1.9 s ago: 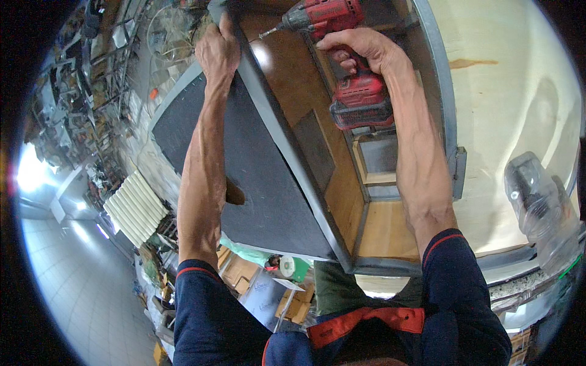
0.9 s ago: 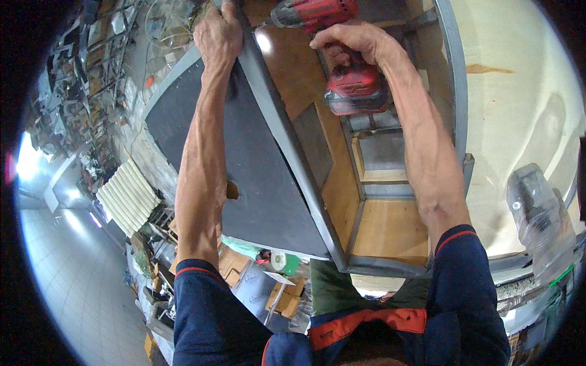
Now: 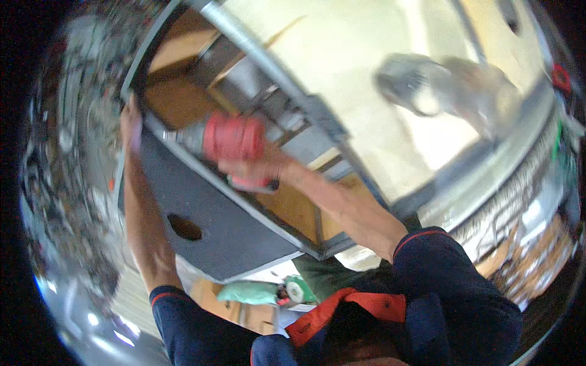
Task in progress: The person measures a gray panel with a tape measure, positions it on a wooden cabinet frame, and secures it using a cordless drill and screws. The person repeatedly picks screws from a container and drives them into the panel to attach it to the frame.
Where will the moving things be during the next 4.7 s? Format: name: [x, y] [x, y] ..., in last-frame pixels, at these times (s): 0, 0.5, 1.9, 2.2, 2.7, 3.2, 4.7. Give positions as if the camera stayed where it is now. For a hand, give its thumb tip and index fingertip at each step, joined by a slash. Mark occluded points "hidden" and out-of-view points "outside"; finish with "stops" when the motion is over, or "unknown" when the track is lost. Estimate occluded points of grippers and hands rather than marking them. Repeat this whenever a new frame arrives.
red cordless drill: [234, 151] [413, 225] [448, 225] [438, 228] [437, 229] [430, 225] [450, 220]
brass-colored screw: hidden hidden [442, 177] [429, 199] [429, 202] [423, 194] [436, 160]
left hand: [136, 97]/[139, 99] [495, 121]/[489, 113] [442, 173]/[438, 166] [435, 185]/[430, 171] [427, 190]/[422, 183] [423, 186]/[415, 183] [442, 93]/[434, 89]
right hand: [223, 170]/[219, 147] [399, 237]/[397, 222] [440, 231]/[436, 226] [429, 233]/[425, 227] [425, 235]/[422, 229] [418, 230]/[415, 224] [447, 221]/[440, 217]

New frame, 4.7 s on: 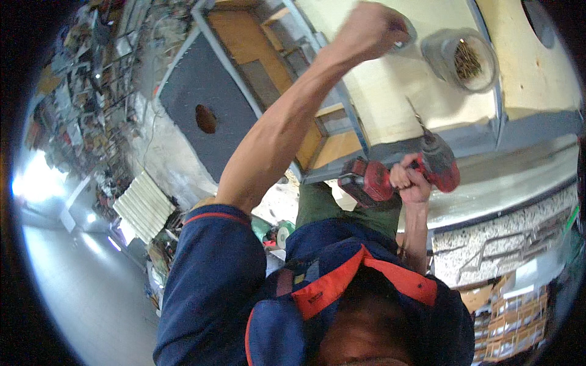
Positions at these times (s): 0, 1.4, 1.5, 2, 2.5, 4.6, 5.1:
red cordless drill: [414, 170] [344, 177] [341, 177] [335, 174] [335, 171] [411, 202] [419, 195]
brass-colored screw: [410, 104] [307, 158] [305, 158] [304, 158] [297, 156] hidden hidden
small metal washer: hidden [313, 159] [311, 160] [307, 161] [295, 157] hidden hidden
left hand: [404, 35]/[401, 34] [309, 161]/[313, 160] [307, 162]/[310, 161] [305, 163]/[308, 161] [251, 168]/[268, 167] [454, 49]/[460, 49] [468, 69]/[466, 64]
right hand: [410, 169]/[405, 163] [333, 174]/[337, 176] [329, 172]/[334, 175] [323, 167]/[327, 170] [323, 166]/[329, 168] [411, 206]/[404, 202] [420, 197]/[414, 191]

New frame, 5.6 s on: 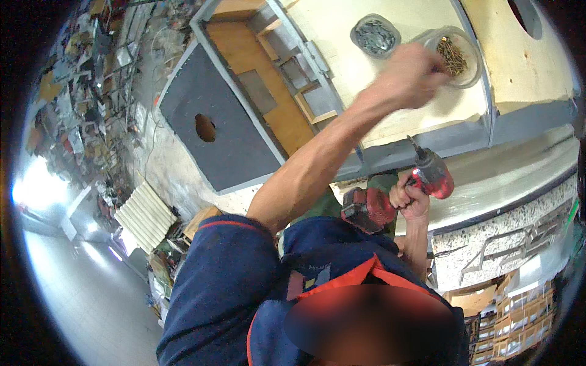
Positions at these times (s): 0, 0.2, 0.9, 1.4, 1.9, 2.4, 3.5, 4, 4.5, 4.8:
red cordless drill: [408, 188] [401, 180] [398, 175] [396, 173] [389, 167] [394, 178] [396, 167] [367, 154] [338, 156] [327, 154]
brass-colored screw: hidden [404, 111] [375, 113] [371, 106] [373, 111] [373, 119] [381, 107] [337, 96] [303, 122] [292, 132]
small metal washer: hidden hidden hidden hidden hidden hidden hidden [330, 91] [298, 122] [291, 133]
left hand: [444, 79]/[441, 77] [395, 113]/[393, 109] [373, 116]/[376, 105] [365, 105]/[365, 102] [368, 104]/[370, 104] [362, 86]/[367, 70] [382, 36]/[383, 37] [325, 89]/[327, 88] [297, 122]/[297, 121] [296, 130]/[295, 132]
right hand: [411, 188]/[402, 184] [402, 180]/[393, 177] [396, 172]/[389, 170] [392, 170]/[386, 169] [383, 164]/[379, 162] [396, 176]/[386, 175] [399, 165]/[389, 164] [366, 150]/[361, 151] [326, 150]/[328, 152] [311, 147]/[318, 152]

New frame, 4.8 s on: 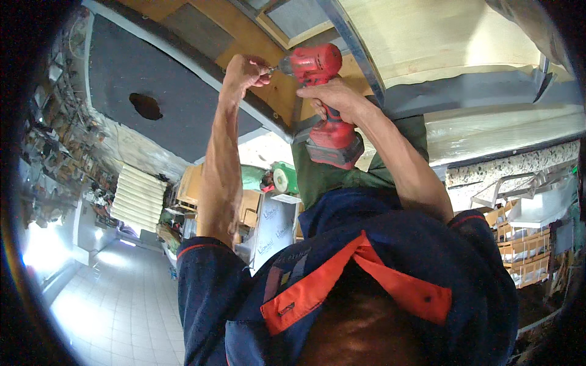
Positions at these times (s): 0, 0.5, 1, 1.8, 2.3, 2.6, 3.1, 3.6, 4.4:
red cordless drill: [326, 99] [328, 96] [331, 94] [334, 92] [334, 92] [331, 92] [329, 90] [332, 89] [344, 88]
brass-colored screw: [264, 72] hidden hidden [293, 76] [292, 76] [292, 76] [293, 74] [293, 74] [299, 80]
small metal washer: [262, 73] hidden hidden [294, 76] [293, 76] [294, 76] [292, 75] [293, 75] [297, 80]
left hand: [269, 67]/[268, 70] [289, 74]/[286, 73] [296, 71]/[293, 72] [267, 126]/[272, 121] [262, 121]/[269, 114] [258, 121]/[266, 113] [237, 143]/[252, 124] [247, 134]/[262, 128] [352, 60]/[345, 56]
right hand: [299, 92]/[312, 97] [310, 79]/[315, 82] [314, 77]/[317, 82] [315, 74]/[320, 85] [315, 74]/[320, 85] [315, 76]/[320, 85] [314, 77]/[321, 81] [316, 79]/[321, 83] [325, 77]/[333, 72]

